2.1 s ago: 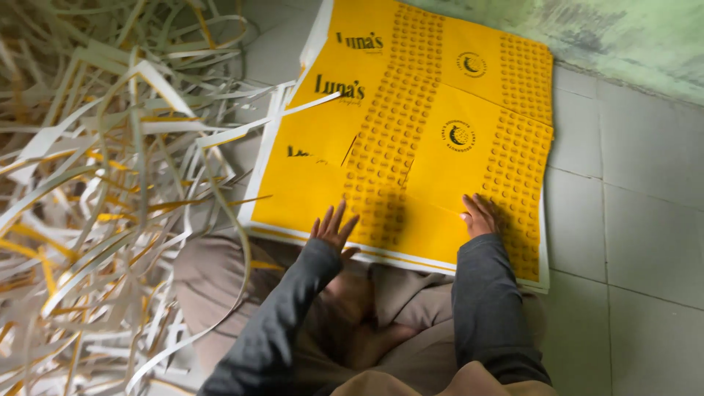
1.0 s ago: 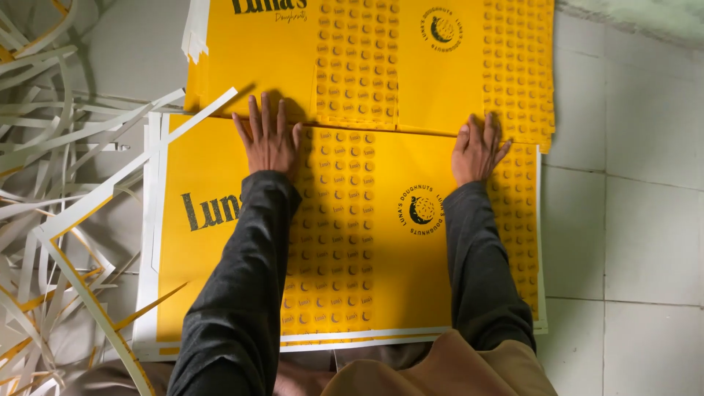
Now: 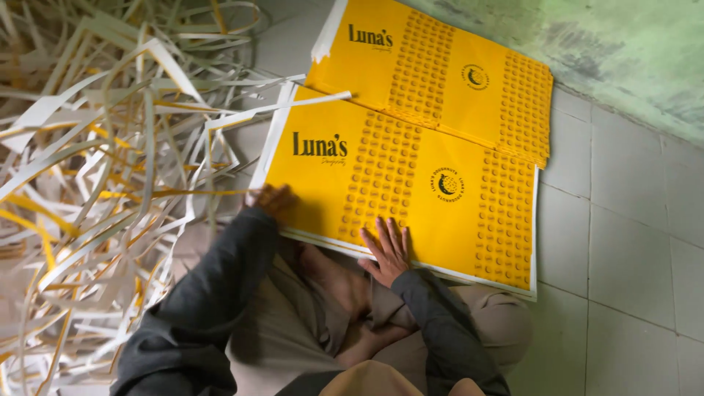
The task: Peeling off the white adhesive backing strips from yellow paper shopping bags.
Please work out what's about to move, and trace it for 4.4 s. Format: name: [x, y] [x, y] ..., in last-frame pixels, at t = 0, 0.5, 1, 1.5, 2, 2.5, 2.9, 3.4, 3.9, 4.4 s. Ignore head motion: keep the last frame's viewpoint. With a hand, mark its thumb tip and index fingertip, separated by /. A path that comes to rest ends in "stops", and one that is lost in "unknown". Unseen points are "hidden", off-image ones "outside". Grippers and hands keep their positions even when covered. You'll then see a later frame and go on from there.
yellow Luna's paper bag sheet: [401, 181] [401, 181] [401, 181] [400, 178] [402, 170] [437, 191] [443, 191] stops
long white paper strip: hidden hidden hidden hidden hidden [332, 152] [332, 152] [333, 188] [334, 158] [329, 165]
left hand: [291, 219]/[301, 194] [273, 187]/[262, 181] [271, 191]/[261, 176] [268, 186]/[261, 178] [267, 184]/[258, 180] [319, 223]/[313, 213] [319, 215]/[315, 208] [314, 192]/[314, 190] [335, 199]/[334, 195] [332, 217]/[328, 214]
right hand: [357, 261]/[359, 231] [365, 251]/[368, 220] [359, 253]/[368, 219] [364, 243]/[365, 222] [379, 224]/[383, 228] [423, 266]/[427, 257] [401, 263]/[407, 256] [421, 247]/[421, 249] [399, 273]/[407, 280] [345, 228]/[340, 205]

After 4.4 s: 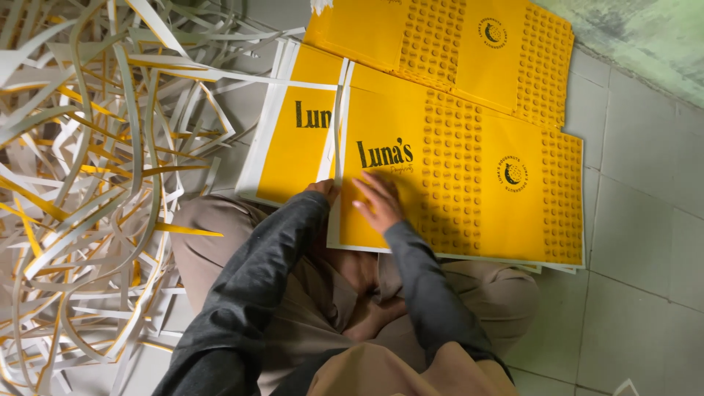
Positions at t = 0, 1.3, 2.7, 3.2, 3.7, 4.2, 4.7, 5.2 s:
yellow Luna's paper bag sheet: [462, 165] [438, 156] [381, 131] [376, 127] [375, 128] [370, 125] [372, 120] [364, 133]
long white paper strip: [333, 132] [300, 145] [331, 114] [400, 154] [437, 135] [382, 104] [375, 112] [379, 123]
left hand: [340, 188]/[334, 185] [301, 172]/[310, 180] [286, 142]/[310, 140] [356, 191]/[350, 165] [386, 226]/[392, 197] [430, 230]/[446, 208] [422, 211]/[441, 197] [420, 224]/[436, 207]
right hand: [356, 201]/[352, 178] [331, 210]/[326, 186] [410, 225]/[406, 214] [455, 226]/[452, 219] [462, 249]/[465, 243] [468, 236]/[468, 224] [477, 248]/[474, 247] [472, 252]/[471, 253]

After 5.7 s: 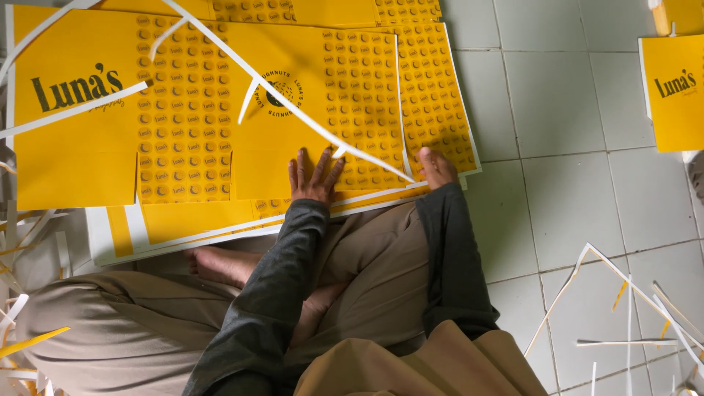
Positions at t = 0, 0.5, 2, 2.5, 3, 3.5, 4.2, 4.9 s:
yellow Luna's paper bag sheet: [215, 116] [218, 113] [211, 95] [208, 88] [209, 109] [200, 130] [218, 114] [254, 95]
long white paper strip: [259, 79] [238, 86] [253, 51] [258, 50] [230, 81] [157, 94] [84, 97] [206, 84]
left hand: [334, 189]/[342, 161] [336, 190]/[345, 165] [340, 192]/[345, 169] [340, 191]/[344, 166] [314, 165]/[300, 150] [160, 189]/[171, 191] [160, 189]/[130, 177] [204, 201]/[189, 167]
right hand: [424, 148]/[419, 155] [416, 144]/[417, 146] [398, 90]/[403, 65] [409, 77]/[411, 53] [323, 161]/[303, 141] [244, 239]/[219, 229] [275, 207]/[269, 175] [307, 167]/[304, 140]

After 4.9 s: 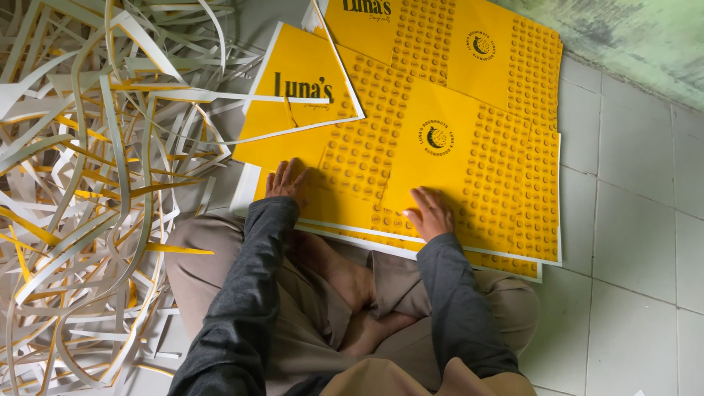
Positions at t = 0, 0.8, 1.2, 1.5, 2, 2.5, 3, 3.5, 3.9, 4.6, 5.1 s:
yellow Luna's paper bag sheet: [385, 137] [432, 101] [443, 58] [435, 47] [442, 43] stops
yellow Luna's paper bag sheet: [396, 223] [396, 223] [396, 223] [396, 223] [396, 223] [396, 223] [396, 223] [396, 223] [396, 223] [452, 185] [438, 175]
long white paper strip: [361, 117] [361, 117] [361, 117] [361, 117] [312, 70] [342, 69] [305, 59] hidden hidden hidden hidden
heap of white and yellow paper strips: [93, 192] [93, 192] [93, 192] [93, 192] [93, 192] [93, 192] [58, 200] [15, 179] outside [90, 210] [90, 210]
left hand: [307, 202]/[309, 171] [343, 163]/[338, 137] [357, 115]/[353, 93] [361, 87]/[357, 74] [283, 102]/[268, 97] [285, 153]/[271, 142] [237, 129]/[223, 137] [186, 178]/[164, 158] [144, 180]/[118, 156] [327, 187]/[317, 168] [307, 179]/[297, 169]
right hand: [406, 210]/[411, 188] [411, 167]/[414, 149] [427, 114]/[427, 100] [429, 93]/[430, 81] [420, 138]/[425, 119] [402, 200]/[407, 179] [241, 122]/[256, 100] [139, 149]/[132, 125] [106, 128]/[83, 106] [331, 233]/[325, 207] [362, 243]/[357, 224]

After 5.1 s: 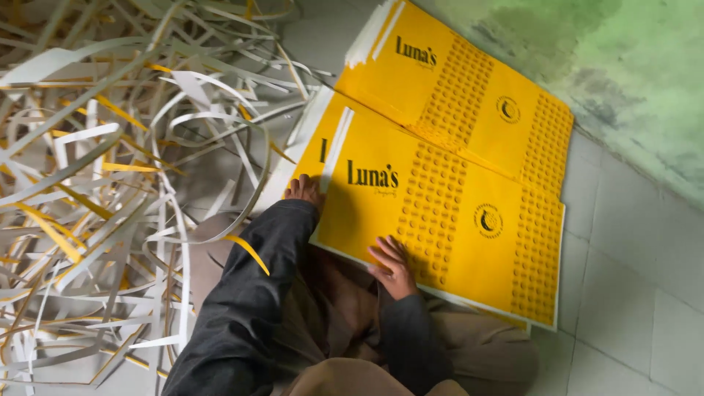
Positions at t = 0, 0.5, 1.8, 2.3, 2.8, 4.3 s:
yellow Luna's paper bag sheet: [440, 215] [448, 218] [454, 230] [446, 220] [441, 210] [387, 176]
long white paper strip: [332, 154] [342, 172] [314, 172] [333, 177] [326, 187] [281, 177]
left hand: [322, 195]/[314, 184] [335, 186]/[332, 181] [317, 195]/[314, 195] [320, 210]/[318, 197] [317, 214]/[308, 199] [299, 172]/[312, 180]
right hand: [369, 268]/[367, 248] [410, 257]/[406, 243] [348, 199]/[351, 181] [365, 191]/[360, 177] [353, 226]/[358, 204] [383, 258]/[384, 242]

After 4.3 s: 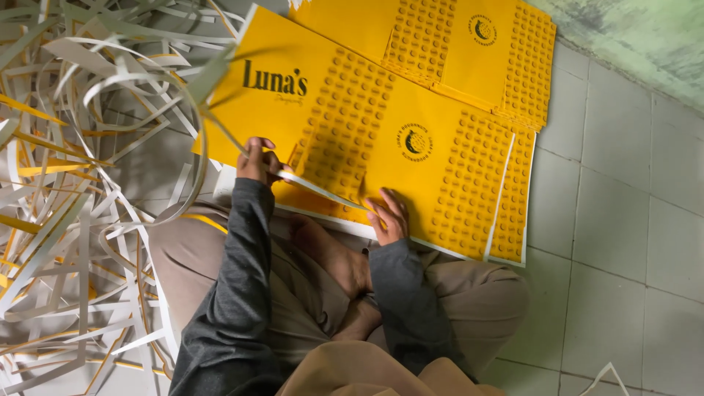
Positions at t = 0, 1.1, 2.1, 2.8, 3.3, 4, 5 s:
yellow Luna's paper bag sheet: [357, 126] [332, 101] [324, 90] [317, 84] [320, 89] [334, 95] [334, 97]
long white paper strip: [242, 148] [251, 130] [271, 157] [301, 165] stops
left hand: [257, 139]/[274, 145] [278, 143]/[282, 138] [358, 182]/[358, 193] [348, 184]/[345, 179] [410, 247]/[421, 218] [410, 243]/[422, 221] [405, 241]/[418, 224]
right hand: [369, 215]/[367, 198] [371, 204]/[374, 191] [392, 218]/[396, 212] [409, 233]/[424, 219] [414, 237]/[415, 234] [440, 219]/[438, 217] [447, 193]/[458, 190]

